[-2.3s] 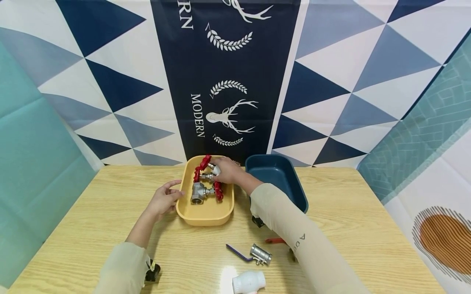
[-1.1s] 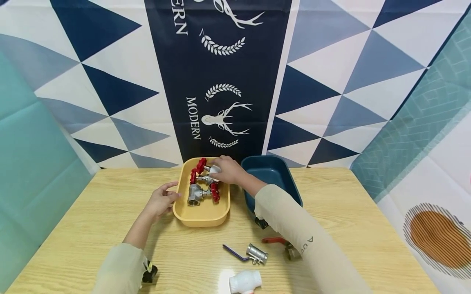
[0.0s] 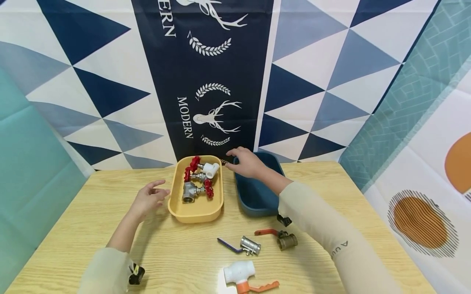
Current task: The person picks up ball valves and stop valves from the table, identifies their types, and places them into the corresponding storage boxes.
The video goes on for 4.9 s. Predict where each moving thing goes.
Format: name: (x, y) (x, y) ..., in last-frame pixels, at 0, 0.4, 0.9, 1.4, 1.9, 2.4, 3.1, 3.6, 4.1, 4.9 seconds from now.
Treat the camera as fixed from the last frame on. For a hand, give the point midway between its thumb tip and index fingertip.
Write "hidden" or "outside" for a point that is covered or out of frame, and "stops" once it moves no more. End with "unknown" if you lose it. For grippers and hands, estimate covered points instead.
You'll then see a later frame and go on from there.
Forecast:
left hand: (174, 186) (174, 187) (181, 189) (196, 194) (217, 206) (237, 231) (252, 259) (256, 272) (257, 278) (255, 274)
right hand: (234, 160) (251, 160) (269, 162) (282, 164) (286, 169) (284, 171) (284, 171) (284, 170) (288, 170) (289, 170)

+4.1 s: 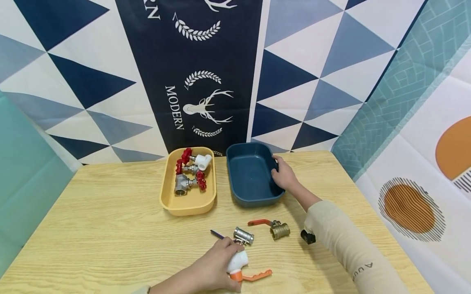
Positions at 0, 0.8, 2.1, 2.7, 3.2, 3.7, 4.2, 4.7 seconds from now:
white plastic ball valve with orange lever: (235, 265) (236, 266) (226, 208) (227, 191) (229, 182) (228, 175) (228, 170) (227, 167)
left hand: (250, 270) (249, 266) (239, 209) (241, 192) (242, 182) (241, 175) (240, 171) (239, 167)

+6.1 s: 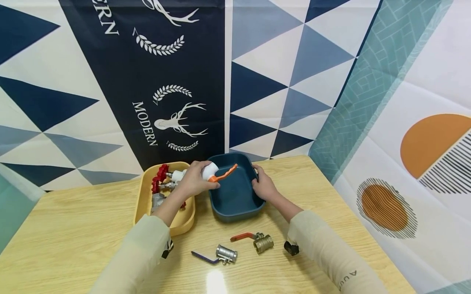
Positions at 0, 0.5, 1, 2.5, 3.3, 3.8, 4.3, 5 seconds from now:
white plastic ball valve with orange lever: (210, 174) (211, 173) (214, 171) (224, 168) (226, 168) stops
left hand: (223, 174) (223, 172) (225, 171) (235, 168) (237, 169) stops

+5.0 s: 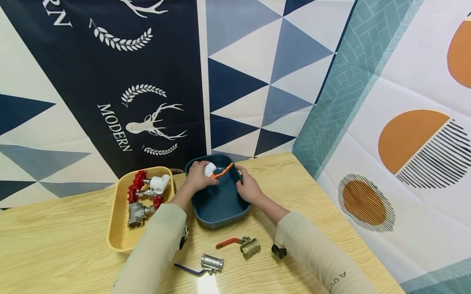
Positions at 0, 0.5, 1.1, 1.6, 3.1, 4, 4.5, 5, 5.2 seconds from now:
left hand: (221, 172) (222, 172) (221, 172) (221, 174) (221, 174) (210, 171) (199, 175) (195, 179) (195, 179)
right hand: (244, 173) (245, 173) (244, 173) (244, 173) (245, 174) (246, 175) (254, 185) (252, 206) (250, 218)

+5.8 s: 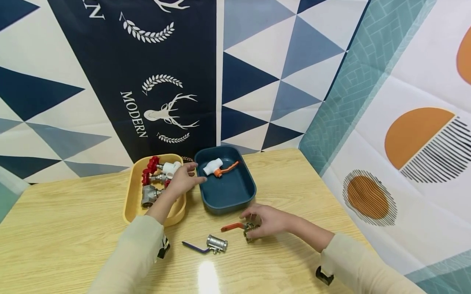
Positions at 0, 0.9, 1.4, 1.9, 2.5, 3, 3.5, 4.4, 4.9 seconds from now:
brass ball valve with red lever: (249, 231) (247, 230) (249, 228) (252, 222) (250, 214) (248, 208) (245, 202) (242, 195) (240, 189)
right hand: (251, 227) (248, 234) (250, 233) (251, 226) (249, 219) (248, 213) (245, 207) (242, 199) (240, 193)

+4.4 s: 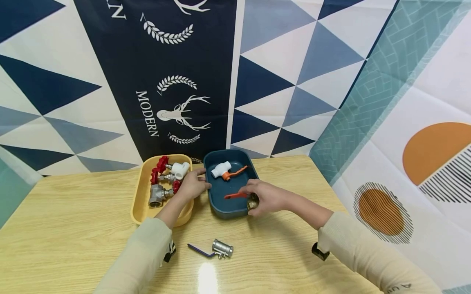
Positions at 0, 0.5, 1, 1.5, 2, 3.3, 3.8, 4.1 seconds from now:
brass ball valve with red lever: (251, 200) (249, 194) (247, 189) (245, 188) (242, 186) (236, 185) (238, 184) (241, 185)
right hand: (250, 205) (248, 198) (247, 193) (246, 191) (243, 189) (237, 187) (239, 184) (242, 186)

